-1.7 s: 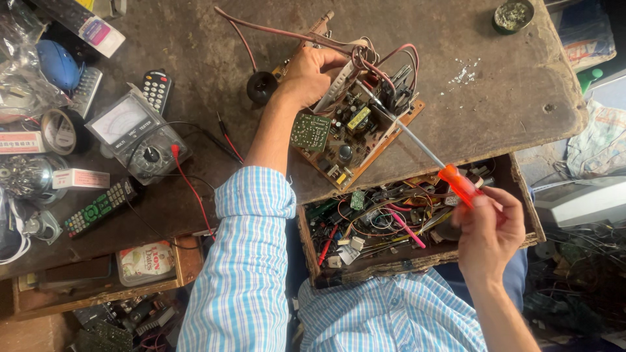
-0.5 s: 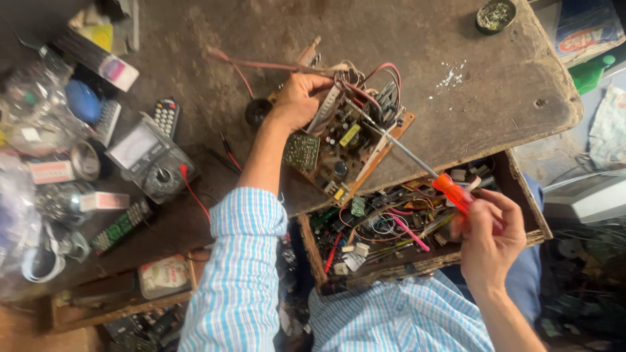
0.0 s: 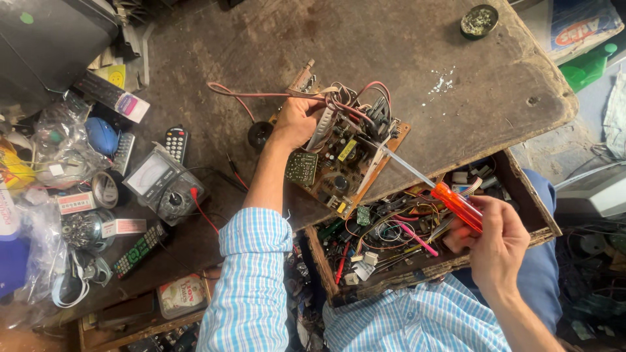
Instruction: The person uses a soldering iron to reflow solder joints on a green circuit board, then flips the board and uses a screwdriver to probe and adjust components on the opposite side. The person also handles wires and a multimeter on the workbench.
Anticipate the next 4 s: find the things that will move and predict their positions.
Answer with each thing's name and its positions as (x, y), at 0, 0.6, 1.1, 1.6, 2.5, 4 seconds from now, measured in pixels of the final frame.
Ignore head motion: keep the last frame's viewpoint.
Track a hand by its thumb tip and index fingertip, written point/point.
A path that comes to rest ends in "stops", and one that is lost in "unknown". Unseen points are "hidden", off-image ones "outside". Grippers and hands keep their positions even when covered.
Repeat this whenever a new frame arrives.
right hand: (477, 210)/(475, 201) (480, 209)/(478, 200) (485, 207)/(477, 198) (477, 208)/(478, 195) (477, 209)/(484, 193) (488, 202)/(481, 197)

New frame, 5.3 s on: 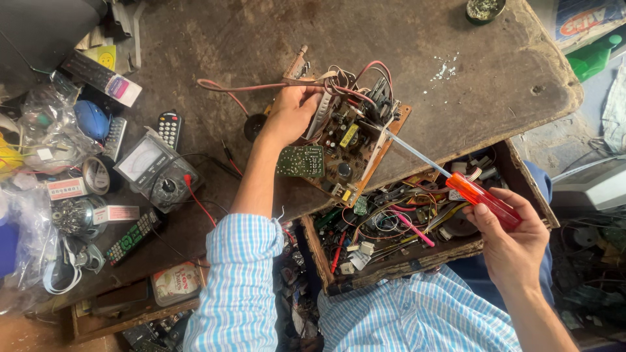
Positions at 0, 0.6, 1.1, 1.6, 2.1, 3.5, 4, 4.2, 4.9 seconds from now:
red-handled screwdriver: (440, 171) (483, 202) (521, 231) (512, 239) (522, 231) (458, 211) stops
small metal screw: hidden hidden (404, 152) (384, 174) hidden (427, 198) (435, 207) (437, 210) (437, 213)
left hand: (322, 96)/(326, 94) (309, 110)/(308, 109) (389, 166)/(391, 158) (378, 176)/(383, 172) (368, 179)/(370, 175) (422, 202)/(421, 195) (431, 212)/(429, 204) (433, 214)/(428, 206) (435, 215)/(433, 209)
right hand: (484, 208)/(491, 190) (531, 246)/(539, 231) (595, 284)/(598, 272) (602, 288)/(605, 274) (618, 273)/(615, 261) (455, 208)/(447, 201) (456, 207)/(447, 197) (450, 211)/(442, 202) (445, 214)/(448, 211)

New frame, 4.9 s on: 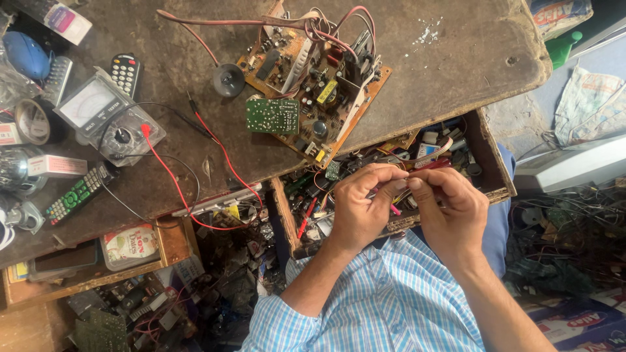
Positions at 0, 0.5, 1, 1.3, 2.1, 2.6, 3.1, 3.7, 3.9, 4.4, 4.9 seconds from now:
left hand: (405, 180)/(404, 174) (410, 186)/(414, 180) (409, 187)/(410, 181) (406, 186)/(401, 177) (398, 177)/(398, 171) (399, 176)/(399, 169) (400, 178)/(400, 171) (408, 189)/(410, 184) (371, 175)/(371, 171) (215, 117)/(209, 117) (296, 83)/(305, 53)
right hand: (414, 180)/(417, 178) (424, 172)/(421, 185) (421, 174)/(406, 192) (415, 176)/(408, 185) (411, 182)/(408, 171) (412, 179)/(411, 172) (411, 180)/(412, 177) (426, 175)/(423, 196) (441, 172)/(433, 193) (458, 169)/(472, 190) (433, 175)/(450, 192)

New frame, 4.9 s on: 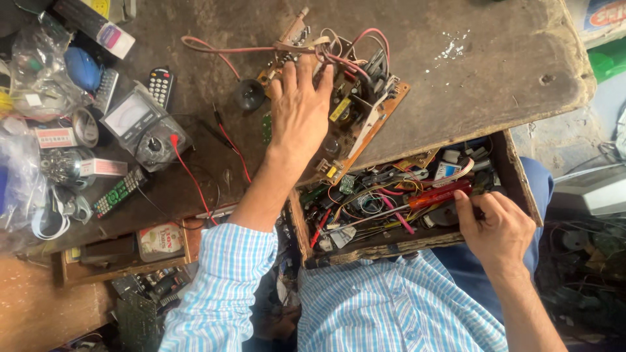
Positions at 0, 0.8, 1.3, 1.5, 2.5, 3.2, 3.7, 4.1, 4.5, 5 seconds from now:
circuit board with green underside: (335, 104) (333, 104) (332, 102) (330, 102) (328, 102) (268, 73) (316, 136) (327, 140) (336, 134) (353, 132)
wooden drawer full of wires and tools: (411, 201) (411, 201) (411, 201) (411, 201) (418, 198) (406, 189) (413, 166) (420, 165) stops
yellow-handled soldering iron: hidden hidden hidden hidden hidden hidden hidden hidden (458, 198) (451, 172)
left hand: (317, 94)/(327, 65) (316, 96)/(332, 74) (324, 73)/(323, 77) (325, 65)/(319, 71) (322, 77)/(321, 74) (280, 58)/(280, 54) (320, 143)/(324, 140) (318, 145)/(324, 141) (325, 130)/(333, 125) (331, 127)/(340, 121)
right hand: (458, 192)/(475, 212) (453, 194)/(472, 214) (453, 195)/(469, 215) (452, 196)/(468, 215) (459, 202)/(473, 219) (435, 230)/(437, 227) (405, 175)/(412, 170) (390, 178)/(391, 185) (464, 206)/(449, 212) (420, 223)/(414, 228)

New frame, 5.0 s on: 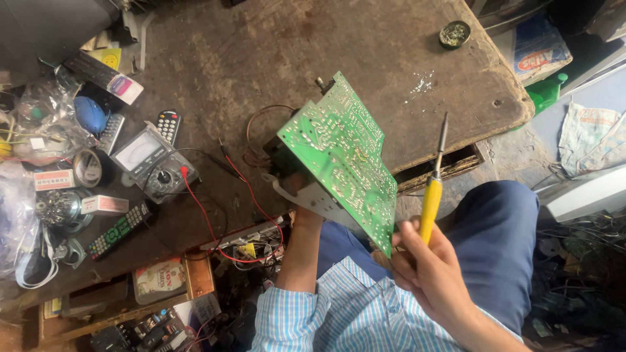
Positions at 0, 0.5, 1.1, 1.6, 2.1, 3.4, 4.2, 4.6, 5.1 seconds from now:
yellow-handled soldering iron: (434, 183) (434, 184) (504, 77) (468, 131) (412, 184) (394, 195) (389, 200) (387, 205) (394, 204)
right hand: (416, 230)/(410, 237) (393, 241)/(402, 235) (524, 91)/(532, 83) (494, 157)/(494, 144) (435, 203)/(434, 183) (419, 207)/(409, 209) (410, 222)/(403, 217) (410, 227)/(401, 227) (419, 227)/(411, 222)

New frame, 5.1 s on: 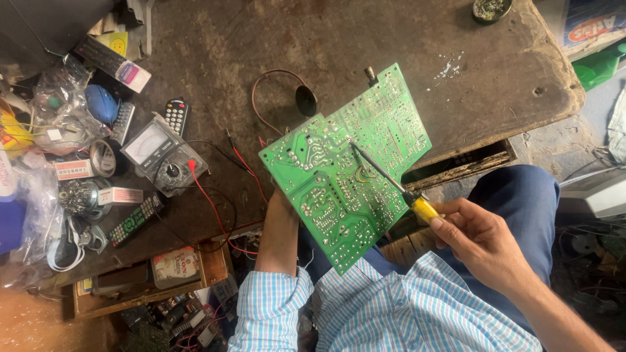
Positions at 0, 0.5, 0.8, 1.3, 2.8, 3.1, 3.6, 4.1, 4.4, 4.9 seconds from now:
yellow-handled soldering iron: (412, 198) (505, 189) (462, 173) (417, 178) (420, 165) (429, 164) (439, 172) (420, 175) (411, 178) (414, 172)
right hand: (438, 225)/(430, 218) (498, 203)/(497, 180) (482, 195)/(483, 172) (439, 198)/(439, 176) (446, 180)/(436, 164) (459, 180)/(455, 160) (471, 196)/(469, 171) (446, 194)/(441, 175) (438, 191)/(426, 187) (440, 189)/(431, 176)

